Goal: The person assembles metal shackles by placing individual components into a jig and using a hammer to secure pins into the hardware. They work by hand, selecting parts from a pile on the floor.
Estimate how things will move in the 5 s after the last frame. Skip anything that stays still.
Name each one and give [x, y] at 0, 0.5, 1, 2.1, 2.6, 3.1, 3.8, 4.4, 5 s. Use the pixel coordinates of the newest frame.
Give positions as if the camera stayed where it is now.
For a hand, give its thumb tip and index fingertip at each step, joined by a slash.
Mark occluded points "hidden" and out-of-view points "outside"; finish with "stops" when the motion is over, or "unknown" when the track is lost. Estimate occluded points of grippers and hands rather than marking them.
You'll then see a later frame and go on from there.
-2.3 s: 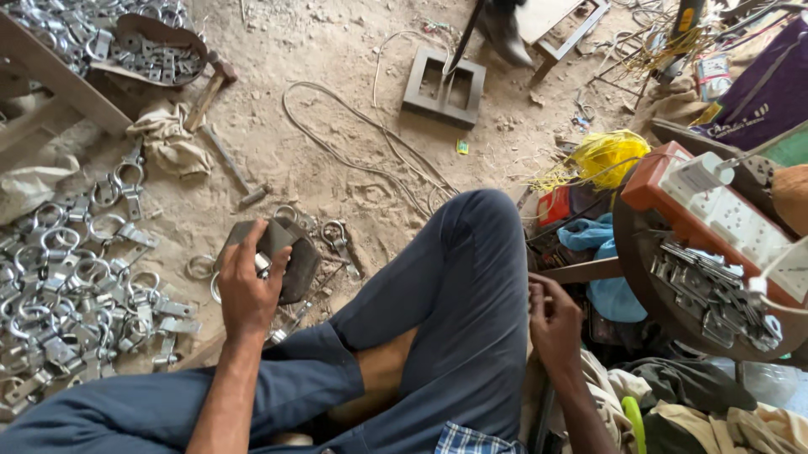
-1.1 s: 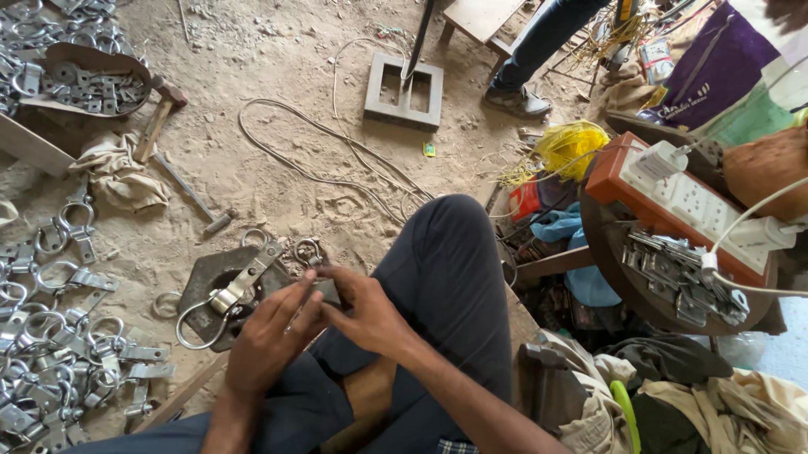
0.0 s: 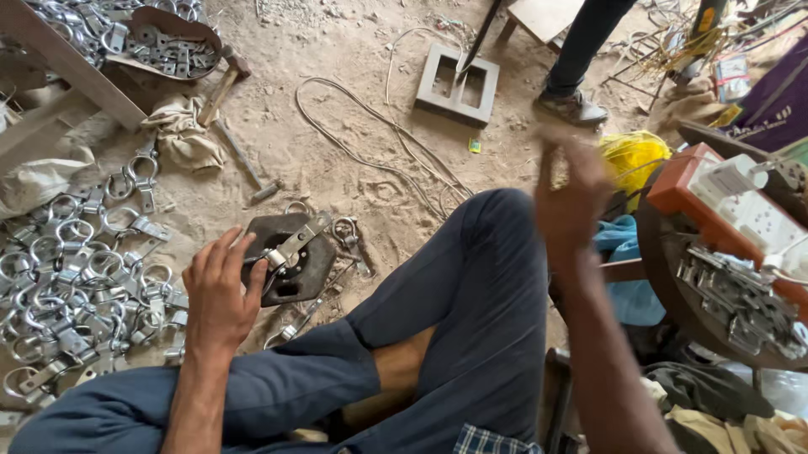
steel-handled hammer: [559, 397] [559, 397] [559, 397] [559, 397] [559, 397] [580, 399] [570, 366] [488, 348] [355, 319]
small flat grey plate: [550, 136] [536, 196] [525, 231] [530, 234] [574, 322] [541, 321] hidden hidden hidden
metal shackle with ring and strap: [278, 257] [277, 259] [276, 261] [280, 259] [273, 255] [264, 261] [265, 245] [272, 258] [275, 251]
left hand: [261, 262]/[248, 239] [237, 274]/[243, 256] [236, 279]/[243, 252] [241, 281]/[250, 254] [223, 278]/[235, 263] [224, 283]/[234, 269] [242, 266]/[244, 244] [244, 271]/[248, 246] [232, 270]/[228, 246]
right hand: [548, 142]/[541, 137] [539, 193]/[547, 188] [531, 236]/[525, 222] [536, 238]/[527, 230] [585, 320]/[579, 306] [570, 330]/[585, 317] [551, 325]/[565, 323] [467, 285]/[474, 277] [362, 278]/[379, 246]

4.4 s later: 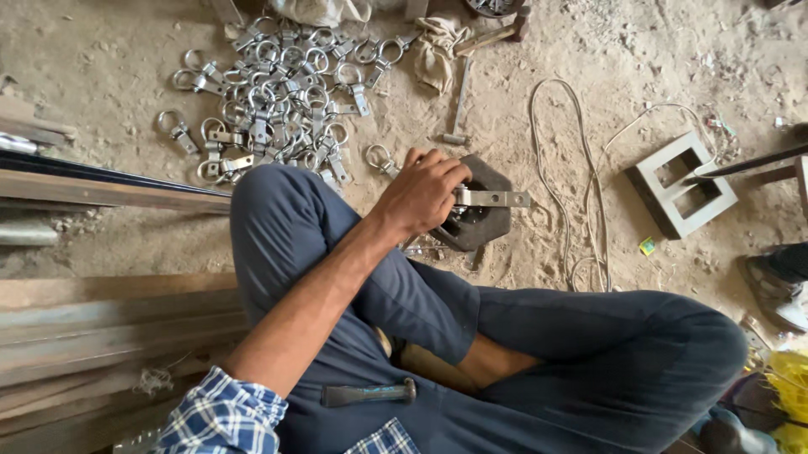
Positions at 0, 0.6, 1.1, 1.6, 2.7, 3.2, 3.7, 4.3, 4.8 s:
steel-handled hammer: [591, 417] [554, 305] [559, 299] [566, 311] outside [613, 405] [585, 334] [615, 269] [577, 259]
steel chisel with flared head: [370, 393] [370, 393] [384, 385] [392, 372] [392, 391] [392, 391] [388, 376] [474, 135] [363, 145]
left hand: [446, 190]/[463, 175] [436, 181]/[446, 162] [396, 398]/[395, 372] [409, 403]/[410, 367] [459, 247]/[453, 246] [506, 319]/[478, 307] [389, 392]/[395, 376] [494, 144]/[485, 138] [372, 130]/[384, 142]
right hand: [605, 355]/[611, 353] [530, 272]/[554, 260] [524, 267]/[542, 250] [531, 265]/[553, 249] [589, 342]/[620, 329] [581, 318]/[605, 306] [551, 290]/[575, 283] [574, 235]/[593, 220] [564, 233]/[560, 236]

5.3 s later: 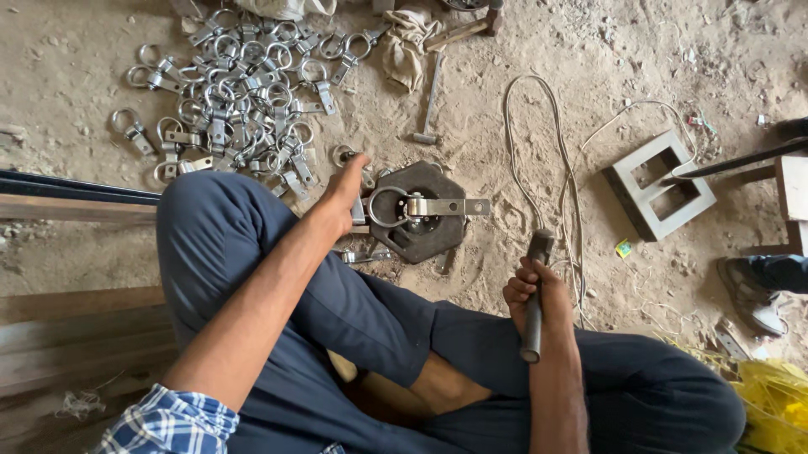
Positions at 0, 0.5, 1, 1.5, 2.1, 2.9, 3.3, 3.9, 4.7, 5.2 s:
steel-handled hammer: [535, 293] [524, 290] [499, 280] [475, 272] [475, 262] [476, 266] [471, 270] stops
steel chisel with flared head: [350, 166] [363, 176] [358, 169] [365, 174] [362, 172] [358, 164] stops
left hand: [366, 157]/[363, 173] [402, 202]/[372, 185] [383, 184]/[376, 183] [398, 187]/[377, 190] [400, 187]/[376, 186] [365, 155]/[352, 175] [361, 161]/[356, 182] [361, 158]/[350, 174] [364, 159]/[344, 172] [363, 157]/[342, 169]
right hand: [536, 259]/[530, 264] [518, 255]/[508, 252] [491, 264]/[496, 253] [461, 259]/[470, 242] [461, 253]/[473, 230] [465, 258]/[466, 250] [460, 259]/[457, 254] [460, 255]/[455, 249] stops

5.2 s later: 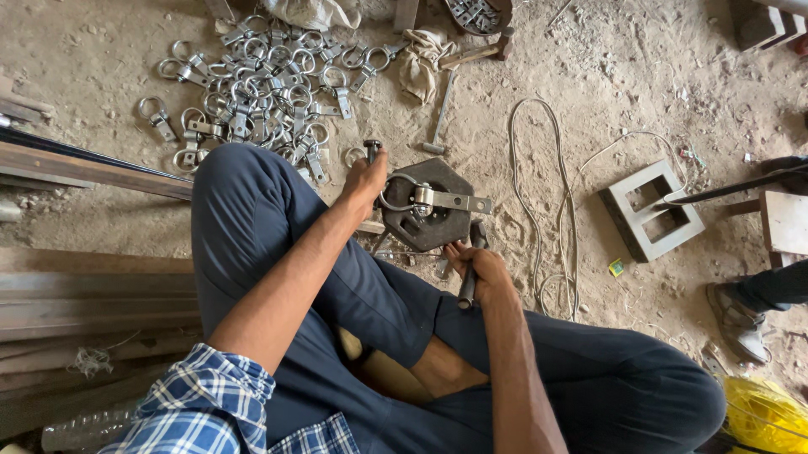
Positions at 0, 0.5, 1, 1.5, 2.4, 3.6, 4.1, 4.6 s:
left hand: [382, 152]/[359, 164] [384, 159]/[361, 165] [386, 159]/[363, 165] [385, 162]/[363, 167] [387, 165]/[362, 167] [387, 169]/[373, 174] [383, 175]/[375, 176] [382, 173]/[384, 183]

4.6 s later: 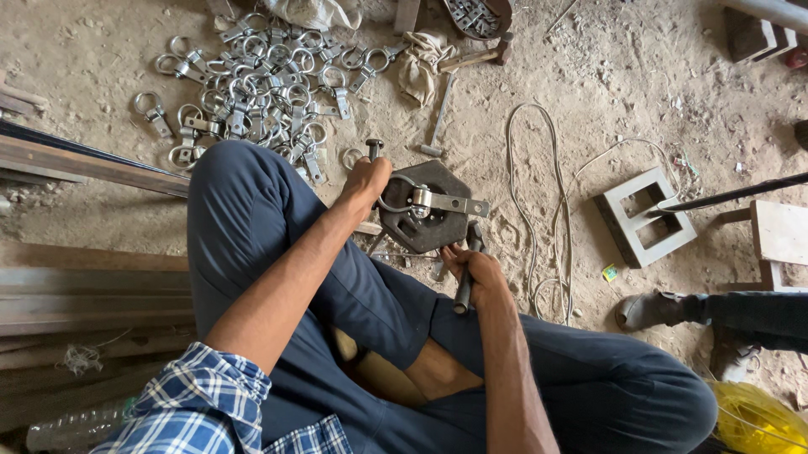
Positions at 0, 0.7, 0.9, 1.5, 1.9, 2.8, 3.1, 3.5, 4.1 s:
steel-handled hammer: [468, 267] [468, 267] [469, 267] [469, 266] [469, 267] [502, 244] [494, 248] stops
steel chisel with flared head: [374, 159] [373, 159] [373, 158] [373, 158] [373, 158] [435, 194] [434, 194] [438, 199] [448, 200]
left hand: [381, 173]/[382, 183] [382, 174]/[372, 176] [381, 173]/[380, 181] [381, 172]/[377, 179] [382, 172]/[379, 180] [454, 208]/[455, 193] [459, 208]/[459, 193] [461, 213]/[463, 197] [471, 212]/[472, 197]
right hand: [458, 256]/[453, 251] [459, 254]/[455, 251] [458, 253]/[453, 250] [458, 256]/[455, 251] [458, 255]/[454, 250] [495, 219]/[503, 220] [487, 221]/[494, 222] stops

